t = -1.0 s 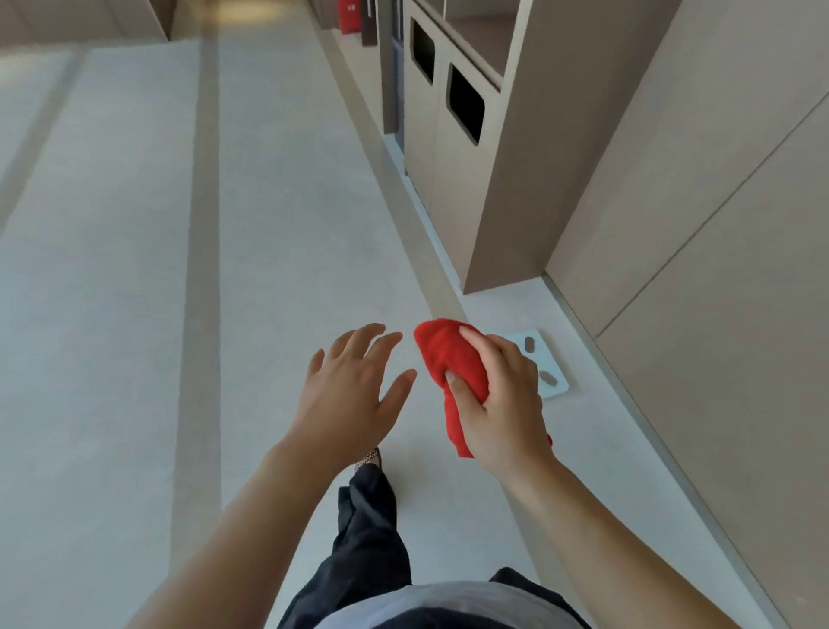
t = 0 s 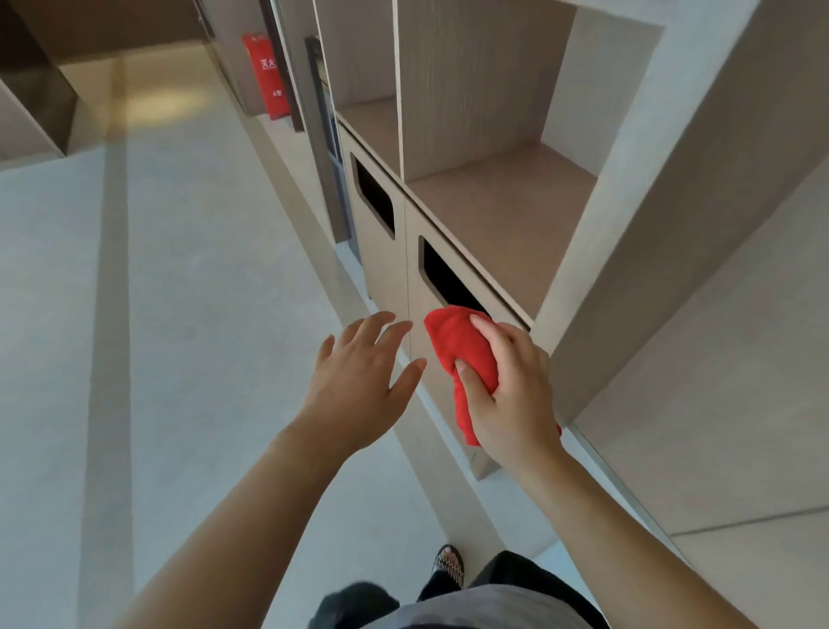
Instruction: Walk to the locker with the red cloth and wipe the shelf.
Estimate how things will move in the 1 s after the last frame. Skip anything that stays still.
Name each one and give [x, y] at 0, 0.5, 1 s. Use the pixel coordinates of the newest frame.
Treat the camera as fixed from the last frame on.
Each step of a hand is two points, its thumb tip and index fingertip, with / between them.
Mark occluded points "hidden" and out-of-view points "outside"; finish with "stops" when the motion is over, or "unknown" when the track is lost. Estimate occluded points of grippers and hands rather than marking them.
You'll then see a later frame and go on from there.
red cloth: [465, 358] [466, 229] [505, 202]
left hand: [423, 357]/[410, 318] [441, 210]/[443, 195] [483, 168]/[496, 160]
right hand: [463, 360]/[473, 315] [463, 228]/[479, 207] [499, 200]/[527, 187]

